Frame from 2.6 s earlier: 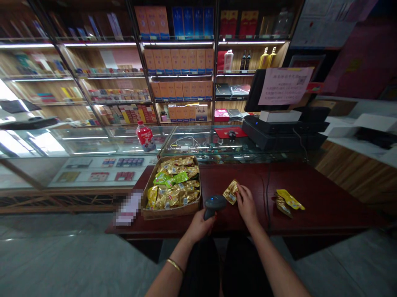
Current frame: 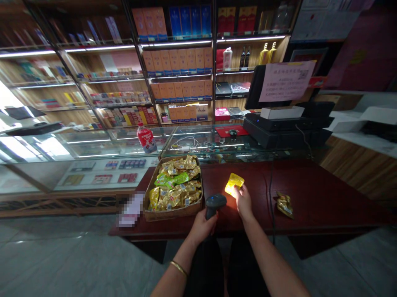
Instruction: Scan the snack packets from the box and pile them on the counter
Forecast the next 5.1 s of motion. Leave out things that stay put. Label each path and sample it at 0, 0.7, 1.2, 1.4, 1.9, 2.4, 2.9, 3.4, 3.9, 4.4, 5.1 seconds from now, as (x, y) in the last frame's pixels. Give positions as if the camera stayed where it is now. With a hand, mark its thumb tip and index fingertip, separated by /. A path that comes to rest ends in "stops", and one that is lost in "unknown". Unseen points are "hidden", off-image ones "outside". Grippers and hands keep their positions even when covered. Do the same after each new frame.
yellow snack packet: (234, 185) (232, 187) (231, 187) (231, 187) (230, 187) (230, 186) (230, 184) (229, 185) (228, 184) (201, 163) hidden
right hand: (235, 184)/(234, 182) (233, 186)/(232, 184) (232, 186)/(231, 184) (232, 186)/(231, 184) (231, 186)/(230, 184) (230, 190)/(239, 179) (226, 193)/(226, 185) (226, 194)/(226, 183) (226, 195)/(224, 184) (201, 163)/(203, 160) (284, 190)/(291, 185)

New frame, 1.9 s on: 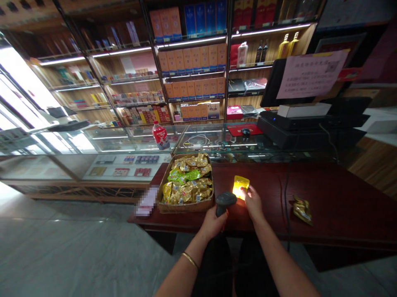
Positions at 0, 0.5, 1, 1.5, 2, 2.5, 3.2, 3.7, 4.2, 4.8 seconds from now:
yellow snack packet: (241, 186) (241, 185) (241, 184) (240, 184) (239, 183) (211, 161) hidden hidden hidden hidden
gold snack packet: (301, 210) (301, 210) (301, 210) (301, 210) (301, 210) (301, 210) (298, 207) (284, 193) (241, 185) (239, 187)
right hand: (242, 186)/(241, 184) (241, 189)/(251, 179) (236, 192)/(237, 184) (237, 193)/(237, 182) (236, 194)/(235, 183) (212, 161)/(214, 158) (301, 193)/(310, 189) (282, 195)/(282, 189) (246, 186)/(246, 180) (241, 186)/(240, 182)

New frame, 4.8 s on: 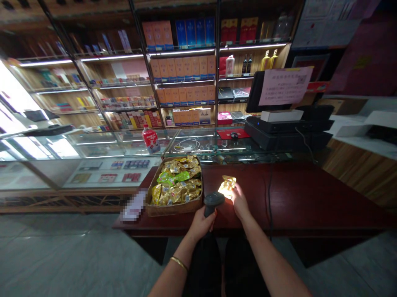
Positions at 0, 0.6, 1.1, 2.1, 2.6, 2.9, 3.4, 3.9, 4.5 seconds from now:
right hand: (229, 187)/(229, 182) (230, 186)/(230, 182) (230, 187)/(229, 183) (223, 190)/(224, 184) (222, 190)/(223, 184) (223, 194)/(220, 186) (221, 192)/(221, 187) stops

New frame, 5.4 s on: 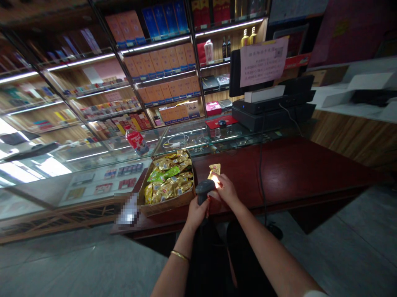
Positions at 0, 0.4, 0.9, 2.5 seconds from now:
black barcode scanner: (204, 189) (205, 189) (198, 196) (182, 240)
gold snack packet: (215, 173) (216, 173) (217, 171) (148, 187)
left hand: (211, 198)/(208, 202) (213, 198)/(209, 201) (208, 209)/(204, 210) (191, 258)/(199, 251)
right hand: (218, 184)/(211, 173) (218, 183)/(212, 171) (218, 182)/(213, 169) (141, 187)/(143, 182)

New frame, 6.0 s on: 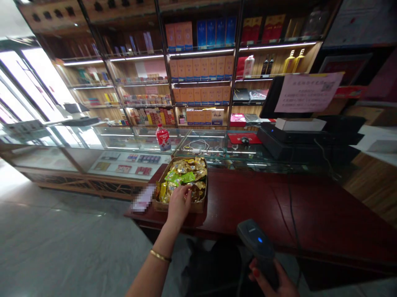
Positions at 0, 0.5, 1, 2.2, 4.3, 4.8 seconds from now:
black barcode scanner: hidden (252, 232) (245, 224) (247, 223) hidden hidden
gold snack packet: (193, 191) (229, 203) (224, 201) (224, 198) (263, 188) (263, 188)
left hand: (189, 192)/(191, 188) (223, 198)/(226, 198) (225, 203)/(222, 194) (226, 206)/(222, 188) (232, 203)/(237, 202) (207, 222)/(209, 215)

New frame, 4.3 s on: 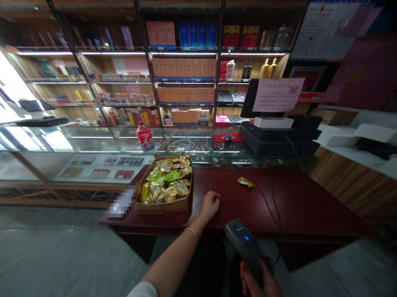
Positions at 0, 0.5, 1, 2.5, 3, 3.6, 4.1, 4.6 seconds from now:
black barcode scanner: hidden hidden (243, 240) hidden (236, 213) (232, 212) (226, 205) (228, 205)
left hand: (217, 199)/(222, 197) (192, 220)/(194, 212) (194, 219)/(197, 219) (175, 194)/(175, 185) (212, 196)/(209, 190) (211, 198)/(211, 192) (210, 200)/(211, 194) (207, 200)/(209, 197)

